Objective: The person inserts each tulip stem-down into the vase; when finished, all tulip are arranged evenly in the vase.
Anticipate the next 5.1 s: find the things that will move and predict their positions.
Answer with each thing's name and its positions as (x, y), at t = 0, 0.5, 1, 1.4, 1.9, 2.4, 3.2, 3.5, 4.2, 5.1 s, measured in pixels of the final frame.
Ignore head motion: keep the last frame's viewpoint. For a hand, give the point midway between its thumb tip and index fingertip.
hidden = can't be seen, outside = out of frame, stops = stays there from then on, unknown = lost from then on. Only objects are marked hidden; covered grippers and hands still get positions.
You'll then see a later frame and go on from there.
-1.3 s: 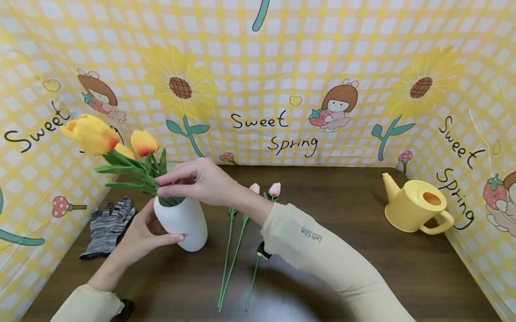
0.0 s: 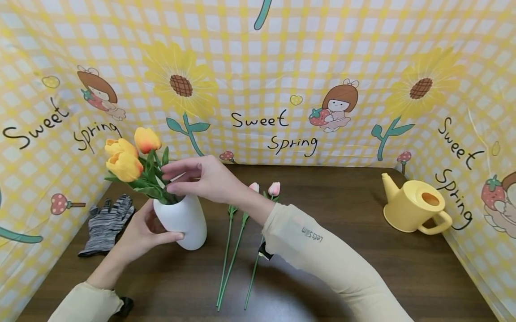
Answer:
right hand: (160, 181) (200, 170) (244, 171) (260, 191) (265, 219) (262, 224) (257, 229) (254, 229) (254, 230) (257, 223)

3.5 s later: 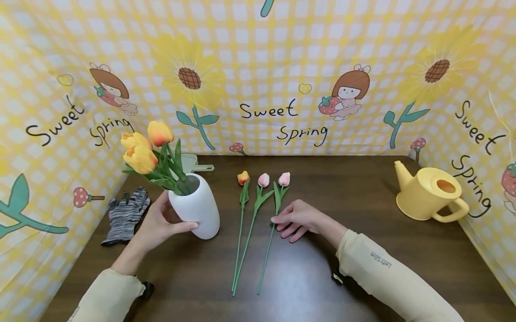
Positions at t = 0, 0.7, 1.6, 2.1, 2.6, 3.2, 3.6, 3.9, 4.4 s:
pink tulip: (276, 217) (276, 215) (279, 211) (288, 195) (300, 188) (307, 173) (301, 154) (290, 143) (282, 137)
right hand: (265, 220) (265, 221) (268, 214) (279, 197) (289, 192) (294, 176) (284, 158) (273, 147) (261, 144)

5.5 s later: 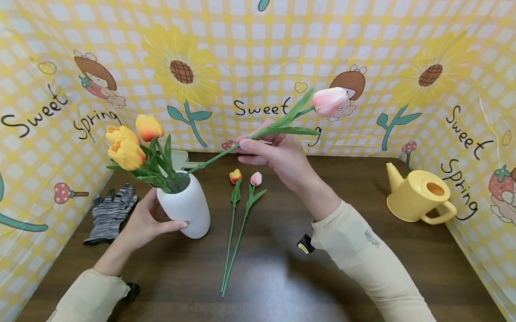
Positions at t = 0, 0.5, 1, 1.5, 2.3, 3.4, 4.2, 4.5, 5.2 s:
pink tulip: (266, 131) (257, 129) (241, 129) (220, 123) (186, 134) (184, 157) stops
right hand: (236, 143) (227, 141) (208, 146) (194, 147) (174, 161) (180, 153) (222, 164) (236, 187) (238, 216)

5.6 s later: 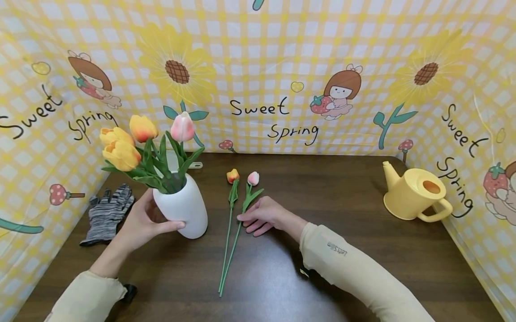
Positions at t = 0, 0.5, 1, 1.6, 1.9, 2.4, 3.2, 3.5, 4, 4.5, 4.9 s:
pink tulip: (244, 214) (244, 214) (245, 214) (254, 206) (267, 194) (280, 189) (294, 163) (300, 150) (289, 131) (261, 136) (245, 139)
right hand: (232, 218) (232, 218) (235, 217) (244, 207) (258, 197) (267, 195) (271, 172) (276, 157) (263, 140) (229, 149) (212, 156)

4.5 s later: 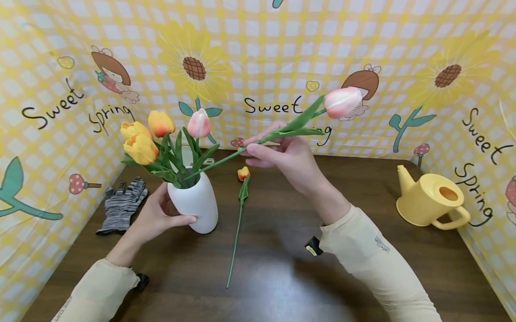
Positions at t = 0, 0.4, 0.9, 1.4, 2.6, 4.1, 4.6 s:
pink tulip: (277, 135) (260, 138) (241, 133) (214, 137) (203, 156) stops
right hand: (244, 147) (227, 153) (209, 155) (195, 161) (201, 172) (233, 212) (231, 212)

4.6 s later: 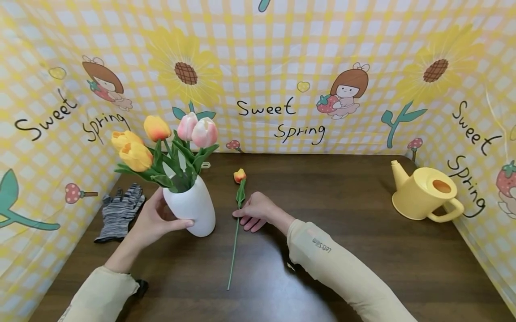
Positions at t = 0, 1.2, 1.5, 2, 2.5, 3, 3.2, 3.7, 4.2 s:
orange-yellow tulip: (239, 212) (243, 209) (245, 206) (257, 189) (276, 190) (294, 181) (298, 177) (295, 164) (274, 159)
right hand: (229, 215) (231, 213) (234, 209) (246, 193) (259, 196) (273, 187) (275, 183) (271, 169) (245, 165)

